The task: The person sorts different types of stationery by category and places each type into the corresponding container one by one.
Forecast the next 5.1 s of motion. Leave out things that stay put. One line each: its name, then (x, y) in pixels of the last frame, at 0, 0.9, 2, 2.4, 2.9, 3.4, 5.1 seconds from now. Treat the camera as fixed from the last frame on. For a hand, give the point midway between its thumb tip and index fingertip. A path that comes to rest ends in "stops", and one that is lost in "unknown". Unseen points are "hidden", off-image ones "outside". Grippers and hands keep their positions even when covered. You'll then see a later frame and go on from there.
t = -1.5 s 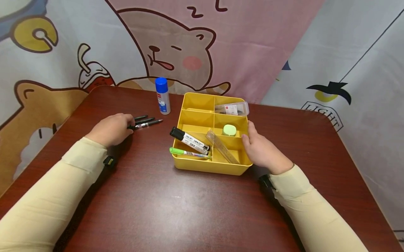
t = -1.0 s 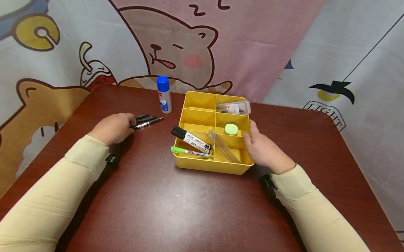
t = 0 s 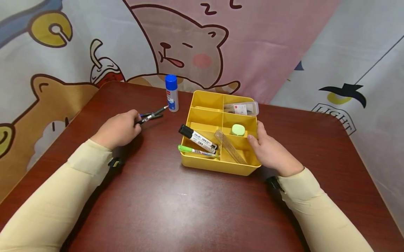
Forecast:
black pen with white label: (151, 116) (178, 112) (196, 120) (198, 126) stops
left hand: (140, 124) (168, 117) (190, 117) (194, 120) (195, 119) (193, 119) (157, 122)

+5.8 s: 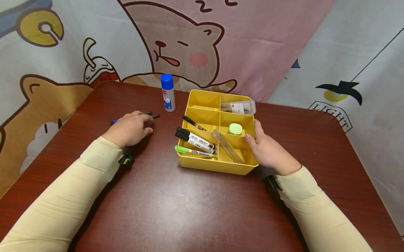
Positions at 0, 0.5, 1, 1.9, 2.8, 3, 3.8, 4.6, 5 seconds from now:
left hand: (153, 125) (153, 125) (152, 125) (148, 129) (145, 128) (146, 128) (148, 129) (151, 129) (154, 126)

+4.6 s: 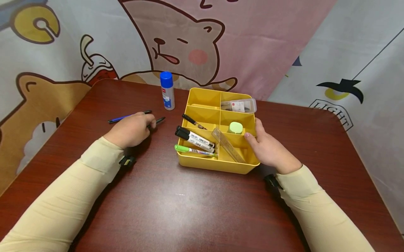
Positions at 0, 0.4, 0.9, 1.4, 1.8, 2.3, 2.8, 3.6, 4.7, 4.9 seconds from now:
left hand: (151, 128) (153, 125) (153, 124) (154, 125) (155, 124) (157, 125) (158, 125) (162, 126) stops

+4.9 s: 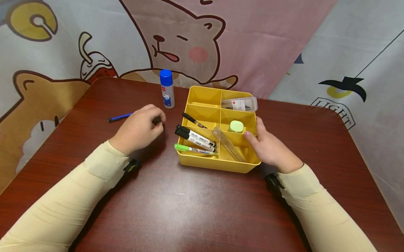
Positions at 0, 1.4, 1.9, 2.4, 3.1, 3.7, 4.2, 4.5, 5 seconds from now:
all-black pen: (157, 120) (162, 127) (161, 115) (176, 115) (182, 118) (190, 120) stops
blue pen with black grip: (124, 117) (124, 117) (124, 117) (124, 117) (124, 117) (124, 117) (124, 117) (133, 115) (149, 116)
left hand: (163, 123) (170, 128) (169, 118) (180, 117) (188, 117) (191, 114) (146, 108) (135, 115) (147, 116)

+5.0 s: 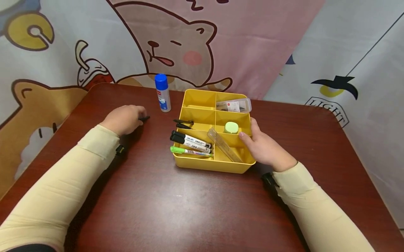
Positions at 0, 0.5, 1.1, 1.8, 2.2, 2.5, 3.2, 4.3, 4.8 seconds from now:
blue pen with black grip: (143, 120) (141, 117) (145, 116) (157, 112) (160, 114) (162, 117) (169, 121) (174, 118) (174, 118)
left hand: (144, 120) (143, 118) (148, 107) (155, 104) (158, 107) (161, 110) (168, 116) (174, 115) (175, 117)

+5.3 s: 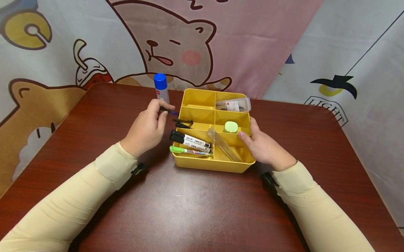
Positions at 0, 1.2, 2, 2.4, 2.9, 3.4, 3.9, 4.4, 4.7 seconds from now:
blue pen with black grip: (169, 111) (167, 108) (191, 124) stops
left hand: (170, 110) (165, 106) (180, 119) (182, 122) (181, 118) (168, 106) (170, 108) (173, 111) (173, 112)

